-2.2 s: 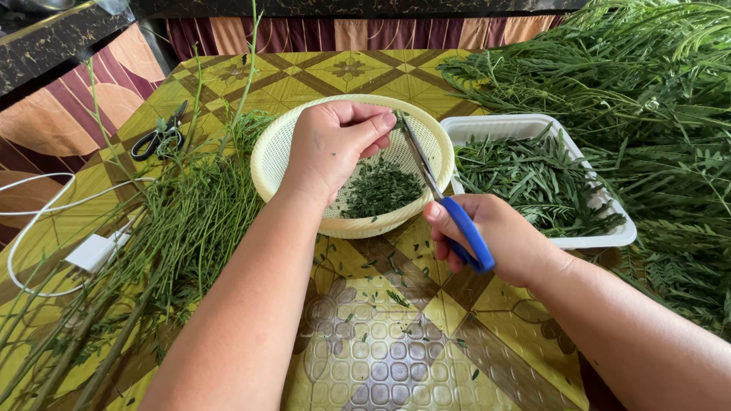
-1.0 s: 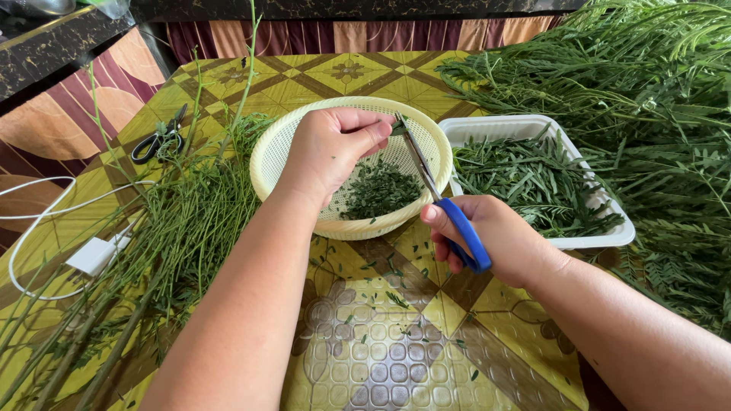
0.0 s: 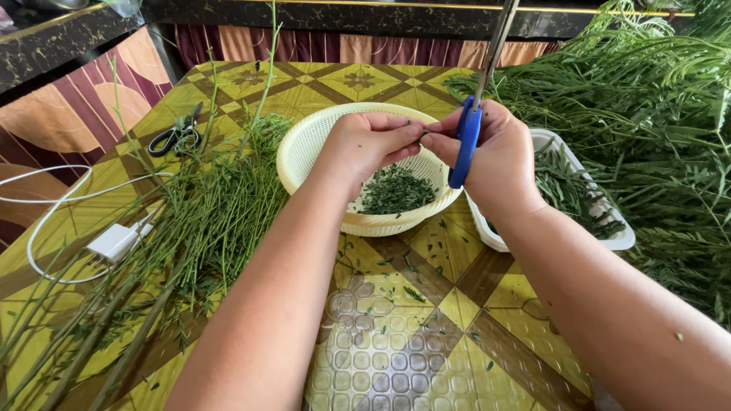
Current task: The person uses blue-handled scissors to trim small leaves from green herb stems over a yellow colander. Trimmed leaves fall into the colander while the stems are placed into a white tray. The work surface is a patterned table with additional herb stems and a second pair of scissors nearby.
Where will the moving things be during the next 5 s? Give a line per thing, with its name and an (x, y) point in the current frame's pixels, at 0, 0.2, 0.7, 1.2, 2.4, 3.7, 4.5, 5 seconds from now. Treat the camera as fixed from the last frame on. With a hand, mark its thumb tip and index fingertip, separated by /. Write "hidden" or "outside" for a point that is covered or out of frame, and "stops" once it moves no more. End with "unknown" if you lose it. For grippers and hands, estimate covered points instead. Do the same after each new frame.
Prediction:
blue-handled scissors: (476, 103) (478, 105) (467, 116) (454, 126) (478, 106) (445, 197) stops
small bunch of green leaves: (420, 136) (412, 142) (415, 157) (419, 150) (411, 142) (403, 124) stops
left hand: (417, 128)/(421, 127) (416, 125)/(424, 126) (420, 144)/(424, 157) (417, 145)/(418, 165) (429, 153)/(427, 139) (398, 122)/(399, 124) (402, 127)/(402, 129) (400, 120)/(393, 118)
right hand: (428, 138)/(446, 127) (429, 140)/(446, 129) (427, 154)/(441, 143) (422, 156)/(432, 140) (438, 148)/(450, 136) (434, 206)/(442, 236) (431, 209)/(435, 239) (436, 203)/(438, 238)

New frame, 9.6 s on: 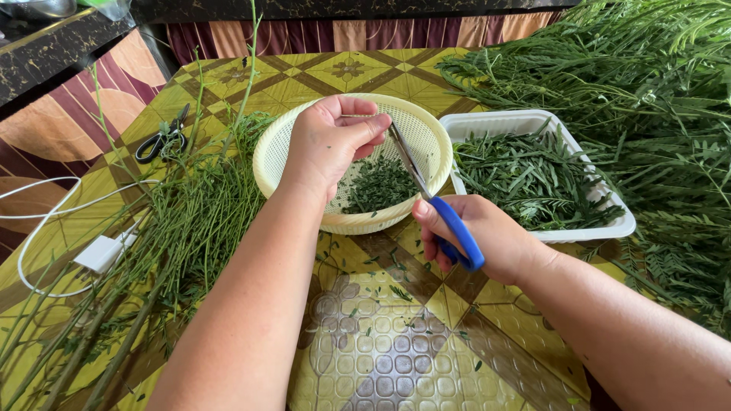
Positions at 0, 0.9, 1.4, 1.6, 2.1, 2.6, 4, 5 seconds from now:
blue-handled scissors: (428, 196) (449, 179) (597, 78) (605, 75) (600, 71) (627, 57) (588, 87) (597, 86)
small bunch of green leaves: hidden hidden hidden hidden hidden (535, 122) (528, 108) (529, 108)
left hand: (385, 118)/(375, 112) (390, 136)/(373, 129) (493, 144)/(489, 140) (523, 145)/(538, 141) (538, 169)/(536, 154) (529, 121)/(524, 120) (516, 107)/(512, 108) (520, 111)/(510, 104)
right hand: (416, 204)/(427, 243) (434, 196)/(447, 226) (564, 92)/(567, 123) (575, 85)/(573, 114) (569, 82)/(565, 114) (592, 67)/(588, 102) (547, 125)/(558, 121) (546, 111)/(555, 115)

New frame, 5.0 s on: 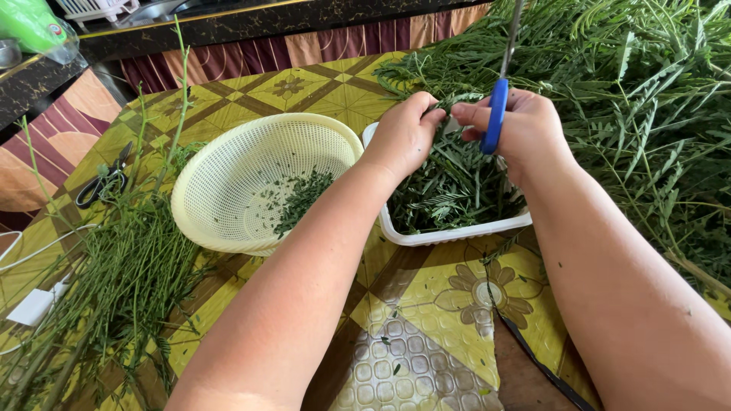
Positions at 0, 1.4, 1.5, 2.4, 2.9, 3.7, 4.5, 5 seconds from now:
blue-handled scissors: (503, 79) (573, 42) (562, 40) (477, 82) (397, 101) (356, 101) (376, 130) (352, 198)
small bunch of green leaves: (448, 106) (416, 92) (411, 90) (436, 118) (376, 135) (311, 157) (303, 133) (288, 127)
left hand: (442, 110)/(434, 104) (427, 94)/(442, 109) (421, 90)/(437, 106) (430, 103)/(429, 135) (373, 110)/(397, 142) (333, 182)/(325, 130) (294, 138)/(304, 134) (272, 135)/(277, 137)
right hand: (460, 109)/(471, 111) (513, 69)/(530, 65) (503, 79)/(518, 72) (439, 123)/(453, 101) (377, 152)/(384, 131) (337, 154)/(342, 137) (352, 151)/(367, 170) (338, 204)/(356, 243)

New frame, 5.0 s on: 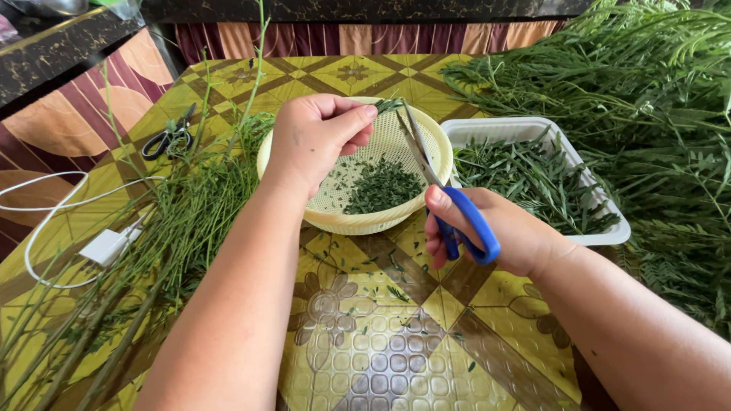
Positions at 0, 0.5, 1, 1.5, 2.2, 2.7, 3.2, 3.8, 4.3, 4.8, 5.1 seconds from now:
small bunch of green leaves: (385, 107) (390, 124) (389, 120) (392, 122) (387, 120) (389, 122) stops
left hand: (370, 112)/(369, 115) (379, 126)/(376, 132) (378, 122)/(377, 126) (383, 125)/(381, 130) stops
right hand: (430, 189)/(432, 232) (425, 198)/(438, 235) (426, 192)/(431, 236) (426, 194)/(431, 235) (428, 194)/(433, 238) (427, 194)/(434, 236) (421, 199)/(433, 238) (417, 206)/(431, 239) stops

